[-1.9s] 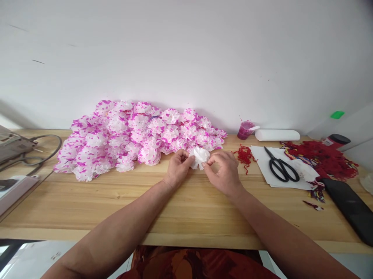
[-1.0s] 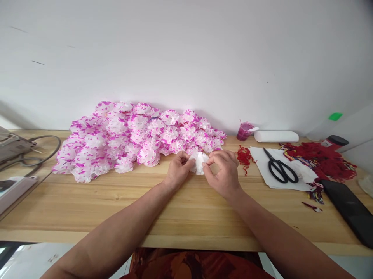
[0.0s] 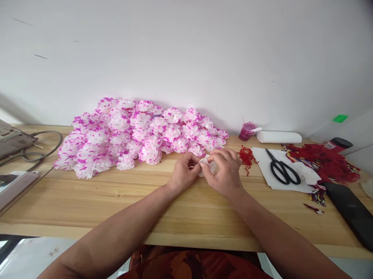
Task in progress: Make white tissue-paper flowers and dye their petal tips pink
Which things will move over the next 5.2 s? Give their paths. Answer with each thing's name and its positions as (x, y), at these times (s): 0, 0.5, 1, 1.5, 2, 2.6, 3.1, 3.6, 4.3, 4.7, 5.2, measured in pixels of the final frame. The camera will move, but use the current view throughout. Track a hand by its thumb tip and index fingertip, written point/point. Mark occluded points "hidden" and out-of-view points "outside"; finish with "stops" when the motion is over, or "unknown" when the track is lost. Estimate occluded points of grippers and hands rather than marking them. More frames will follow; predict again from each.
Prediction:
left hand: (204, 163)/(199, 164) (203, 158)/(197, 162) (201, 156)/(195, 162) (197, 150)/(196, 158) (207, 165)/(203, 165) (204, 165)/(202, 167) (203, 166)/(200, 167) (203, 163)/(197, 165) stops
right hand: (206, 164)/(209, 164) (208, 166)/(209, 169) (206, 165)/(209, 169) (209, 162)/(210, 166) (214, 157)/(216, 163) (210, 163)/(209, 165) (210, 162)/(211, 163) (209, 165)/(210, 168) (208, 163)/(208, 166) (206, 165)/(208, 166) (207, 166)/(212, 170)

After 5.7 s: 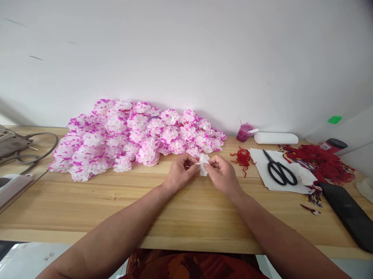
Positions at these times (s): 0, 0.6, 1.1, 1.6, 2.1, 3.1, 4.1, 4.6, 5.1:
left hand: (201, 166)/(196, 165) (198, 165)/(195, 167) (197, 162)/(192, 164) (200, 161)/(193, 164) (193, 152)/(193, 154) (198, 154)/(198, 161) (199, 170)/(206, 172) (201, 176)/(203, 179) (204, 168)/(202, 172)
right hand: (205, 164)/(209, 168) (204, 164)/(207, 167) (204, 166)/(207, 169) (204, 162)/(206, 164) (212, 156)/(214, 157) (211, 158)/(213, 159) (210, 159)/(209, 158) (209, 161)/(206, 161) (217, 153)/(215, 154)

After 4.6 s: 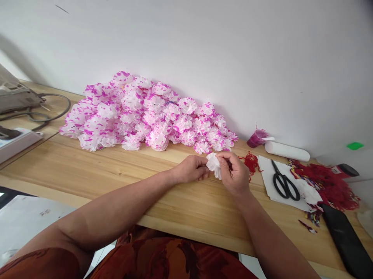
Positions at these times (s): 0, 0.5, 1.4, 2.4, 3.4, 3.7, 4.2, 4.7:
white tissue-paper flower: (214, 164) (214, 155) (213, 161) (216, 160) (224, 161) (219, 162) (215, 156) (213, 155)
left hand: (208, 171)/(209, 175) (214, 164)/(210, 168) (210, 169)/(207, 171) (217, 170)/(209, 175) (212, 165)/(213, 152) (219, 169)/(218, 166) (215, 160)/(211, 165) (215, 162)/(210, 162)
right hand: (220, 158)/(217, 158) (229, 152)/(226, 153) (226, 155)/(225, 155) (206, 166)/(209, 176) (218, 155)/(213, 150) (216, 156)/(208, 153) (216, 158)/(209, 161) (213, 160)/(212, 166)

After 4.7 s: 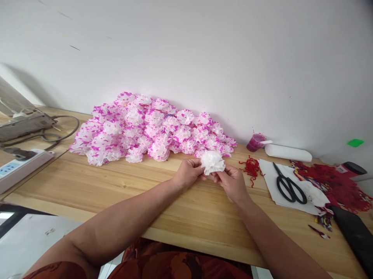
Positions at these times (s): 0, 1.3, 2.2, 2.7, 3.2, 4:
white tissue-paper flower: (213, 162) (217, 172) (226, 172) (221, 173) (224, 172) (212, 157)
left hand: (214, 168)/(211, 169) (214, 177)/(213, 175) (220, 181)/(214, 183) (218, 177)/(217, 166) (221, 180)/(215, 180) (213, 165)/(209, 167)
right hand: (213, 167)/(213, 173) (202, 186)/(201, 165) (216, 165)/(212, 172) (211, 166)/(209, 171) (214, 164)/(212, 169) (212, 168)/(213, 170)

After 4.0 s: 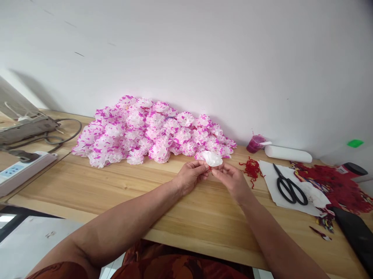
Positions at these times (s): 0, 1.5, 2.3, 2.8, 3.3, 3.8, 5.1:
white tissue-paper flower: (212, 159) (218, 174) (232, 169) (239, 168) (229, 170) (219, 160) (212, 156)
left hand: (213, 166)/(209, 168) (218, 183)/(218, 175) (216, 172)/(217, 164) (237, 178)/(234, 173) (235, 179)/(229, 177) (224, 168)/(220, 164) (221, 164)/(217, 163)
right hand: (212, 169)/(213, 171) (202, 179)/(205, 165) (223, 161)/(220, 173) (229, 159)/(226, 170) (235, 159)/(227, 160) (215, 175)/(213, 169) (235, 159)/(231, 164)

